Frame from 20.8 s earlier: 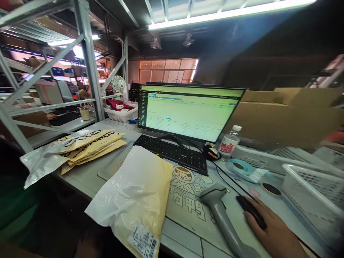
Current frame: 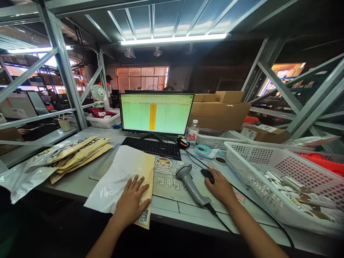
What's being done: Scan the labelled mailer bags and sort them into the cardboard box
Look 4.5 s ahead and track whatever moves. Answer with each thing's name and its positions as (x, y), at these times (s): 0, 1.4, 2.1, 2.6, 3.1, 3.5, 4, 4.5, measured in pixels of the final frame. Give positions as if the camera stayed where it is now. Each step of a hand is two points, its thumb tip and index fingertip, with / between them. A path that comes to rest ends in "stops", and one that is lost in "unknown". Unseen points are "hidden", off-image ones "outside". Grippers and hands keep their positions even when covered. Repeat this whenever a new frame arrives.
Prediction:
left hand: (149, 199)/(150, 185) (149, 199)/(150, 186) (150, 199)/(150, 185) (149, 199)/(150, 186) (149, 199)/(150, 186) (144, 195)/(146, 186) (100, 229)/(104, 246) (118, 218)/(122, 233)

